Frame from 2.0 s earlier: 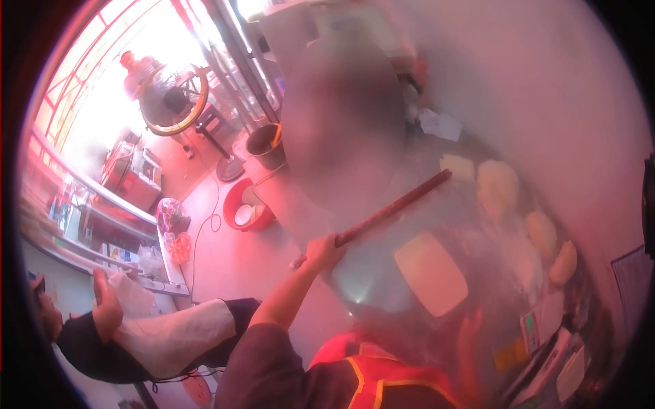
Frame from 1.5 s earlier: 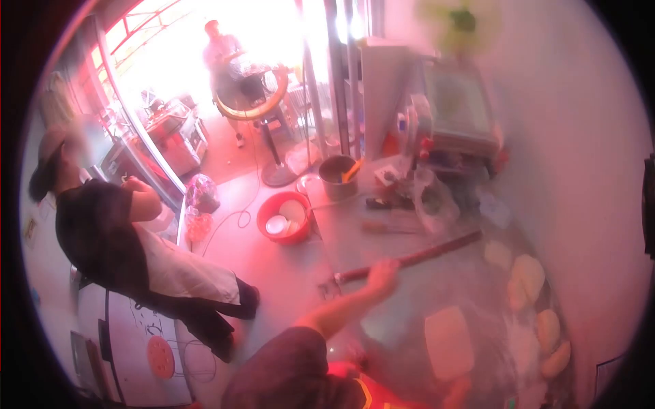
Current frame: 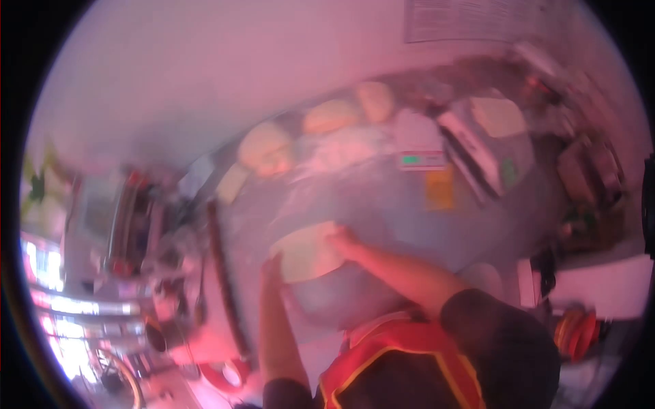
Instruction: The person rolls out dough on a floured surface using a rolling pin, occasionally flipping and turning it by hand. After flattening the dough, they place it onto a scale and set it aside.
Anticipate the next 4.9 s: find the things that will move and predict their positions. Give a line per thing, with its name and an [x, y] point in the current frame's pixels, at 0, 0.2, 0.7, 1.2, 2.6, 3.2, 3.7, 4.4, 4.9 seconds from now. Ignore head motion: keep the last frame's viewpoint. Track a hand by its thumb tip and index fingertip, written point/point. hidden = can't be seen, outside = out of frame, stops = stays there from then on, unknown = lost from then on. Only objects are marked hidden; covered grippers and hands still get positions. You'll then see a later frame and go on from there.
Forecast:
flat rectangular dough sheet: [307, 252] [338, 226] [496, 111] stops
flat rectangular dough sheet: [231, 183] [231, 183] [231, 183] [231, 183] [307, 243] [306, 249] [305, 246] hidden hidden
left hand: [283, 258]/[276, 250] [298, 227]/[299, 225] [461, 112]/[456, 107] [293, 257]/[283, 254] [295, 245]/[288, 239] [291, 254]/[283, 248] [316, 247]/[306, 235] [303, 259]/[293, 247] [238, 303]/[231, 300]
right hand: [325, 238]/[329, 232] [363, 198]/[362, 194] [518, 92]/[521, 83] [346, 195]/[340, 171] [311, 235]/[309, 229] [314, 237]/[311, 230] [307, 255]/[304, 238] [305, 272]/[295, 253] [288, 271]/[281, 253]

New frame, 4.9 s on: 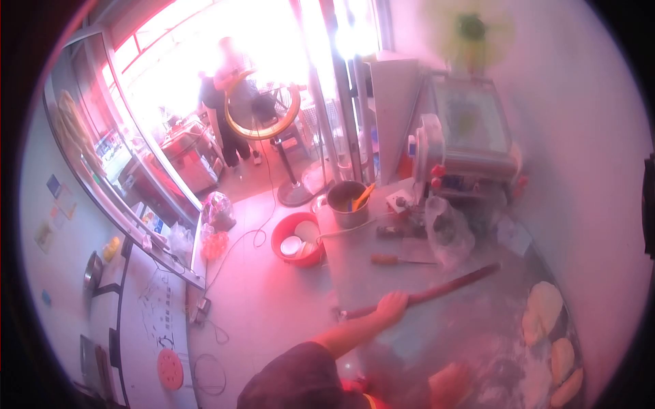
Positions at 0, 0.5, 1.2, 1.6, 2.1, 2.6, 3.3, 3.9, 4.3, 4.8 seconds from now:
long wooden rolling pin: [423, 297] [404, 376] [454, 380] [459, 374] [430, 389] [428, 387] [465, 363] [424, 389] [453, 369] [430, 383]
flat rectangular dough sheet: hidden [448, 379] [448, 379] [448, 379] [448, 380] [434, 378] stops
left hand: [401, 308]/[403, 299] [380, 367]/[386, 361] [440, 346]/[450, 326] [449, 341]/[460, 322] [404, 373]/[416, 368] [398, 364]/[409, 361] [481, 326]/[491, 307] [410, 356]/[425, 339] [471, 330]/[480, 313] [436, 342]/[448, 325]
right hand: [445, 371]/[461, 362] [451, 408]/[472, 398] [481, 404]/[497, 399] [491, 396]/[507, 389] [449, 379]/[458, 369] [450, 403]/[459, 401] [502, 388]/[518, 383] outside [487, 398]/[503, 393] outside

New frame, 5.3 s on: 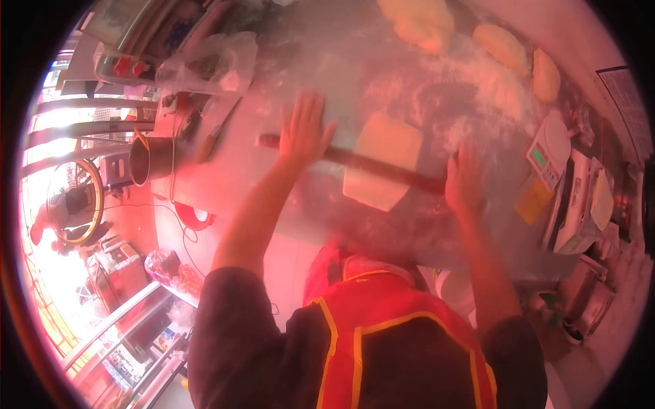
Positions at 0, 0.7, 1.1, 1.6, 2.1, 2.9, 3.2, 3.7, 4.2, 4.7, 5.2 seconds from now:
long wooden rolling pin: [370, 166] [363, 214] [374, 216] [374, 231] [387, 229] [399, 148] [377, 176] [376, 206] [361, 215] [362, 189] [366, 127]
flat rectangular dough sheet: [382, 162] [388, 158] [405, 47] [365, 143] [417, 168] [417, 168] [417, 168] [411, 167] [389, 149] [397, 156] [397, 156]
left hand: [333, 124]/[321, 95] [331, 211]/[331, 203] [333, 209]/[333, 203] [326, 248]/[331, 225] [331, 244]/[336, 226] [355, 128]/[343, 100] [338, 180]/[339, 161] [356, 203]/[356, 197] [346, 222]/[347, 211] [340, 193]/[326, 172] [340, 94]/[321, 70]
right hand: [450, 165]/[463, 144] [390, 139]/[388, 118] [420, 70]/[422, 58] [340, 164]/[344, 158] [464, 179]/[471, 171] [473, 142]/[484, 122] [464, 187]/[473, 168] [402, 165]/[400, 152] [399, 143]/[405, 127] [452, 199]/[466, 180] [460, 104]/[467, 86]

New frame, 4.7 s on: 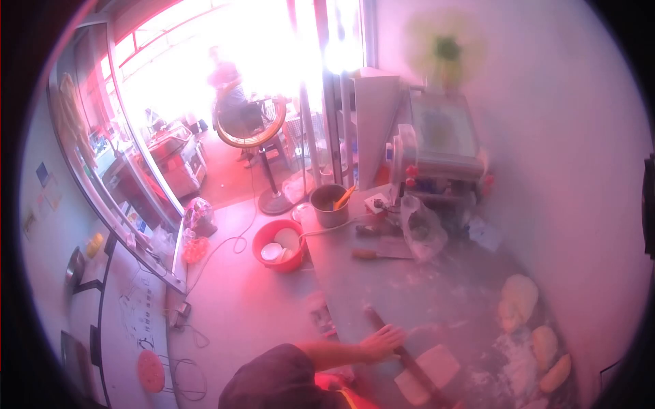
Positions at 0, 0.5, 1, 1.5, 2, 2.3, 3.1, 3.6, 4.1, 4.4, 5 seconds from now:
long wooden rolling pin: [409, 363] [440, 339] [417, 361] [414, 365] [457, 337] [442, 352] [442, 351] [458, 338] [394, 368] [421, 305] [423, 286]
flat rectangular dough sheet: [427, 374] [427, 374] [427, 374] [427, 374] [427, 374] [427, 374] [427, 374] [427, 374] [427, 374] [427, 374] [444, 386]
left hand: [398, 353]/[405, 337] [451, 311]/[456, 292] [420, 338]/[424, 320] [403, 345]/[409, 331] [457, 305]/[463, 289] [424, 335]/[432, 320] [443, 321]/[453, 306] [455, 315]/[463, 299] [379, 355]/[386, 352] [392, 307]/[395, 298] [416, 378]/[434, 371]
right hand: [444, 407]/[462, 401] [493, 364]/[505, 356] [469, 380]/[485, 373] [461, 391]/[473, 386] [501, 347]/[514, 340] [463, 385]/[480, 376] [478, 376]/[493, 369] [488, 367]/[502, 359] outside [481, 341]/[495, 330] [464, 369]/[469, 367]

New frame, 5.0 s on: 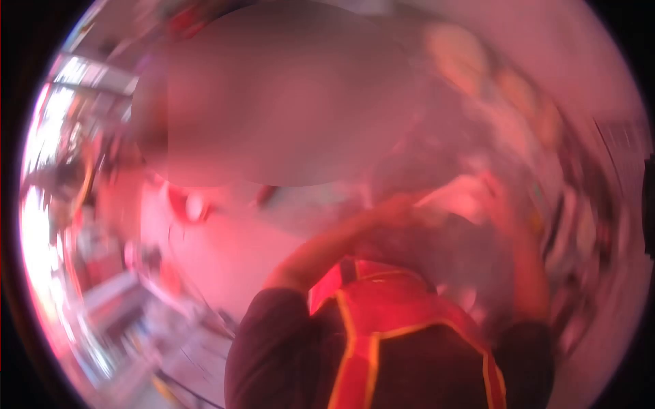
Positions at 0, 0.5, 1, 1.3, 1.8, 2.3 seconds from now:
flat rectangular dough sheet: [585, 227] [585, 227] [585, 227] [573, 220] [583, 225] [561, 232]
left hand: [424, 222]/[434, 196] [431, 194]/[417, 183] [540, 206]/[541, 192] [579, 214]/[576, 207] [586, 221]/[583, 206] [564, 224]/[557, 207]
right hand: [475, 189]/[478, 180] [471, 210]/[482, 204] [589, 249]/[591, 253] [585, 236]/[583, 240] [584, 239]/[587, 232] [578, 240]/[584, 227]

